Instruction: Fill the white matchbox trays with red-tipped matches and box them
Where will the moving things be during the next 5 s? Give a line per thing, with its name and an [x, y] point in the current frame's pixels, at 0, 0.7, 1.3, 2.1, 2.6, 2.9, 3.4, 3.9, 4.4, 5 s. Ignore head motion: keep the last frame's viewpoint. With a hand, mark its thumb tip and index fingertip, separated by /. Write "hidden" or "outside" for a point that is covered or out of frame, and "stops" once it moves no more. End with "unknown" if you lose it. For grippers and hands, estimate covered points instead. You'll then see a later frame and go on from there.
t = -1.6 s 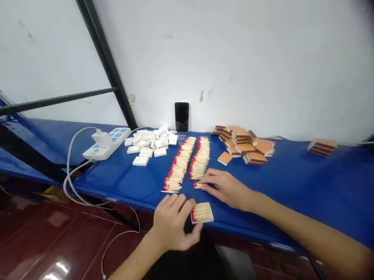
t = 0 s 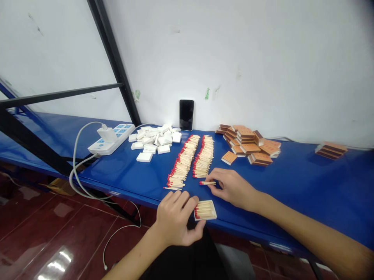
small bunch of red-tipped matches: [207, 183] [207, 189] [204, 208] [204, 208] [203, 207] [203, 206] [204, 206] hidden hidden hidden
right hand: [210, 185]/[207, 185] [208, 190]/[206, 191] [207, 210]/[202, 214] [209, 210]/[206, 214] [207, 205]/[205, 210] [207, 205]/[205, 210] [210, 205]/[207, 208] [214, 206]/[215, 207] [211, 200]/[213, 205] [211, 198]/[210, 201]

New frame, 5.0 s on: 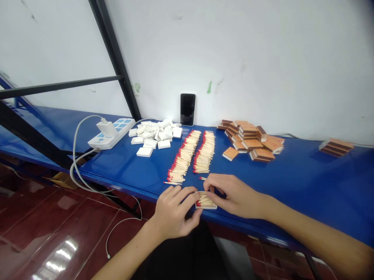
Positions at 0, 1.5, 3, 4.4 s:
single red-tipped match: [205, 179] [205, 179] [206, 179] [202, 189]
left hand: [199, 206]/[201, 198] [199, 206]/[200, 198] [196, 204]/[198, 193] [197, 204]/[202, 188]
right hand: [210, 194]/[209, 196] [210, 197]/[211, 201] [212, 179]/[213, 182] [208, 186]/[211, 190]

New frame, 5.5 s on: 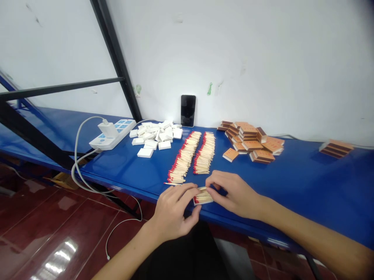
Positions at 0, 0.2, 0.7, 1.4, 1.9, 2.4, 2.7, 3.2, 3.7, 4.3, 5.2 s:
right hand: [209, 188]/[209, 193] [210, 190]/[211, 193] [211, 192]/[212, 195] [213, 177]/[207, 174] [210, 181]/[203, 180] [209, 183]/[203, 185] [209, 183]/[204, 184] [209, 183]/[204, 184] [211, 180]/[204, 179] stops

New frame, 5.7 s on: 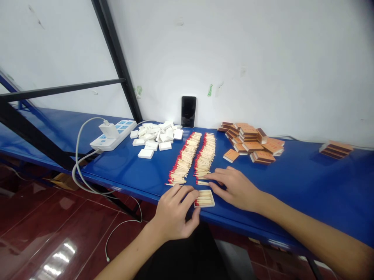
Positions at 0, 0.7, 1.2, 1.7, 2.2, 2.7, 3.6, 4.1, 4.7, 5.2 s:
right hand: [210, 183]/[204, 180] [210, 183]/[205, 182] [210, 182]/[206, 181] [208, 183]/[206, 184] [209, 184]/[209, 187] [212, 185]/[213, 187] [214, 184]/[215, 186] [213, 186]/[206, 179] [213, 188]/[206, 183] [212, 187]/[209, 186]

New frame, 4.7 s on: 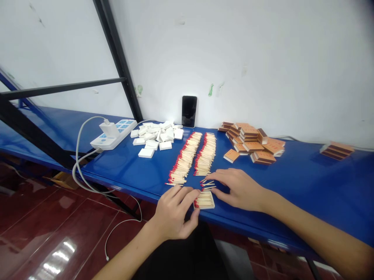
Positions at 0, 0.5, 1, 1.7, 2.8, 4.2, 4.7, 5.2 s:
small bunch of red-tipped matches: [207, 185] [208, 186] [209, 187] [211, 187] [211, 187] [211, 178] [209, 187] [204, 200]
right hand: [213, 188]/[206, 183] [212, 187]/[209, 185] [214, 187]/[214, 187] [212, 189]/[216, 189] [214, 189]/[216, 190] [214, 180]/[217, 182] [213, 188]/[216, 190] [211, 204]/[212, 206]

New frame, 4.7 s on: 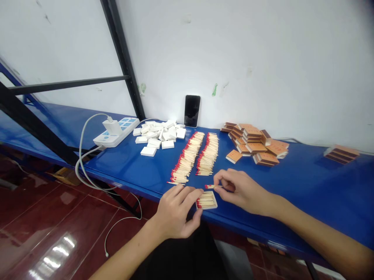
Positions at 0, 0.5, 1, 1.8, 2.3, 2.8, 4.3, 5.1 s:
small bunch of red-tipped matches: [211, 187] [206, 199] [204, 201] hidden hidden hidden hidden hidden
single red-tipped match: [212, 187] [212, 187] [212, 187] [212, 188] [212, 187] [211, 185] [205, 199] [205, 198]
right hand: [216, 188]/[218, 190] [212, 204]/[214, 206] [211, 205]/[214, 211] [219, 187]/[219, 190] [213, 189]/[213, 188] [217, 185]/[218, 188] [210, 202]/[215, 207] [211, 199]/[216, 201]

